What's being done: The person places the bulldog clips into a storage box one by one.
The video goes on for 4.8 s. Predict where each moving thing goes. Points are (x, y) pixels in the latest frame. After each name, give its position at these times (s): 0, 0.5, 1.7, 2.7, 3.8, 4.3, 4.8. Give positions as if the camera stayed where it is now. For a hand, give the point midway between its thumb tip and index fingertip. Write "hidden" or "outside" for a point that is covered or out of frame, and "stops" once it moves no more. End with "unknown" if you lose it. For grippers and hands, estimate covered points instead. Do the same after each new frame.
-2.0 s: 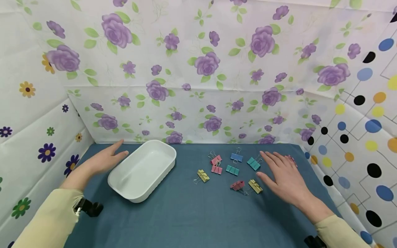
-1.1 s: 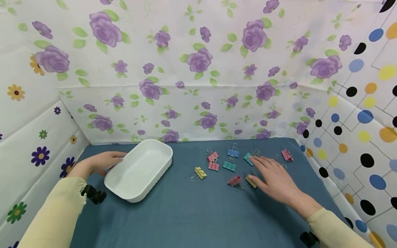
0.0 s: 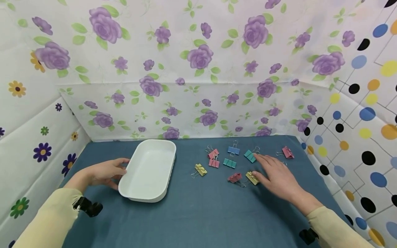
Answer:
white storage box: (148, 170) (149, 170) (162, 173) stops
left hand: (130, 164) (132, 160) (144, 163) stops
right hand: (250, 163) (252, 161) (262, 156) (288, 142) (286, 144) (284, 146) (281, 146)

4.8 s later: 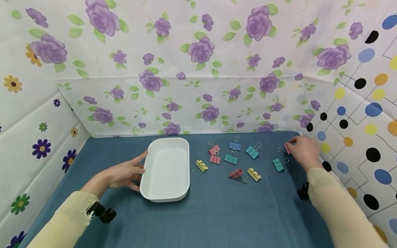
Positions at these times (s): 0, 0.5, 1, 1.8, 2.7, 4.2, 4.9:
pink bulldog clip: (287, 148) (287, 148) (286, 148) (285, 147) (281, 139) (235, 140) (218, 144)
right hand: (283, 143) (284, 144) (284, 145) (287, 143) (283, 134) (237, 133) (219, 136)

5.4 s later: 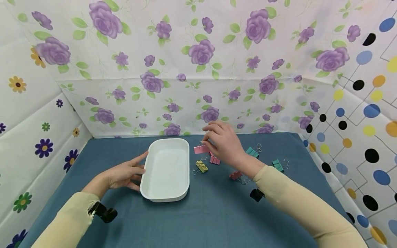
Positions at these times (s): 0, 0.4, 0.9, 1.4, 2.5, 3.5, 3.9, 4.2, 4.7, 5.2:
pink bulldog clip: (201, 149) (191, 156) (180, 164) (175, 178) (175, 185) stops
right hand: (202, 142) (191, 147) (179, 155) (174, 169) (172, 167) (183, 150) (196, 144) (205, 141) (219, 136) (232, 132)

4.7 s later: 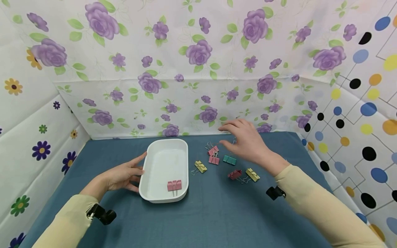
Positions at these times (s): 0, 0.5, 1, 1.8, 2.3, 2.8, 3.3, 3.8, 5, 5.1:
right hand: (217, 137) (230, 132) (243, 124) (257, 122) (266, 126) (273, 132) (277, 146) (281, 154) (284, 162) (285, 162)

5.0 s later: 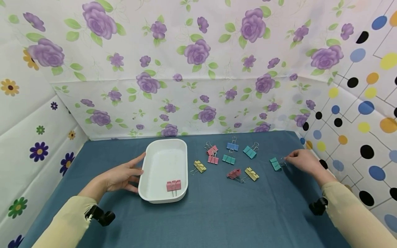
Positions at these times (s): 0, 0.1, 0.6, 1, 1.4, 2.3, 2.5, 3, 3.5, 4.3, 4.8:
teal bulldog clip: (275, 164) (275, 164) (275, 164) (275, 164) (274, 160) (273, 145) (272, 143) (265, 137) (254, 134) (234, 132) (222, 134)
right hand: (283, 161) (284, 161) (282, 162) (282, 162) (281, 159) (279, 142) (278, 140) (272, 133) (261, 130) (241, 128) (229, 129)

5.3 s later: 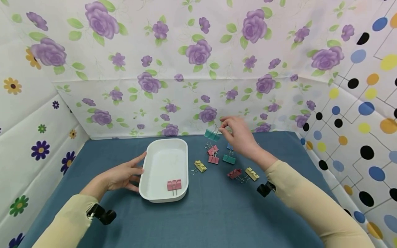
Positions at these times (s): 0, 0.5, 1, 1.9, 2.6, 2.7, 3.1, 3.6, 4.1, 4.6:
teal bulldog clip: (212, 136) (199, 142) (184, 156) (175, 170) (176, 175) stops
right hand: (217, 131) (203, 136) (187, 148) (174, 163) (172, 162) (172, 159) (172, 153) (174, 147) (180, 144) (192, 144)

